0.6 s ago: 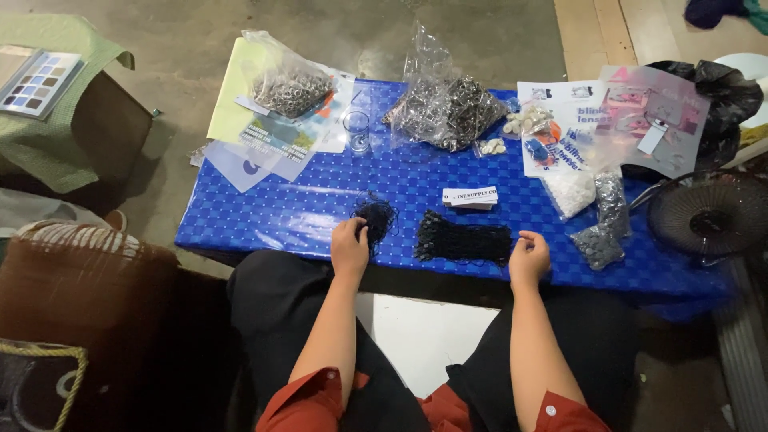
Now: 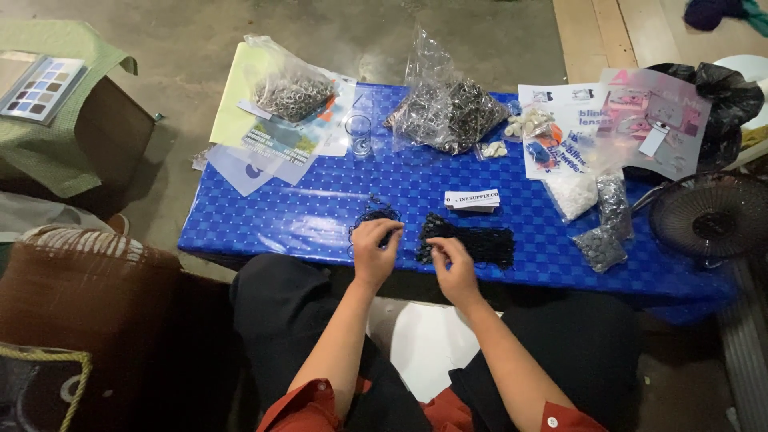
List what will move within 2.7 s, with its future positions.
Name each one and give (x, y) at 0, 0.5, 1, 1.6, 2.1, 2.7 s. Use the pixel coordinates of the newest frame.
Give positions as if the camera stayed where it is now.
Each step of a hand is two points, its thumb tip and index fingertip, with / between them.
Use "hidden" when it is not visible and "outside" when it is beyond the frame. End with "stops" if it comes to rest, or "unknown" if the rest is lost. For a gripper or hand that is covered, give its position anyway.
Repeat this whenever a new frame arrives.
thin black string: (406, 236) (422, 252) (429, 252) (417, 231) (468, 251) (463, 254)
left hand: (401, 230)/(403, 227) (418, 249)/(420, 245) (429, 251)/(433, 248) (373, 216)/(372, 214) (423, 250)/(423, 247) (419, 248)/(420, 244)
right hand: (434, 252)/(427, 242) (426, 259)/(421, 253) (418, 265)/(415, 260) (465, 240)/(461, 238) (511, 253)/(513, 253) (506, 259)/(509, 260)

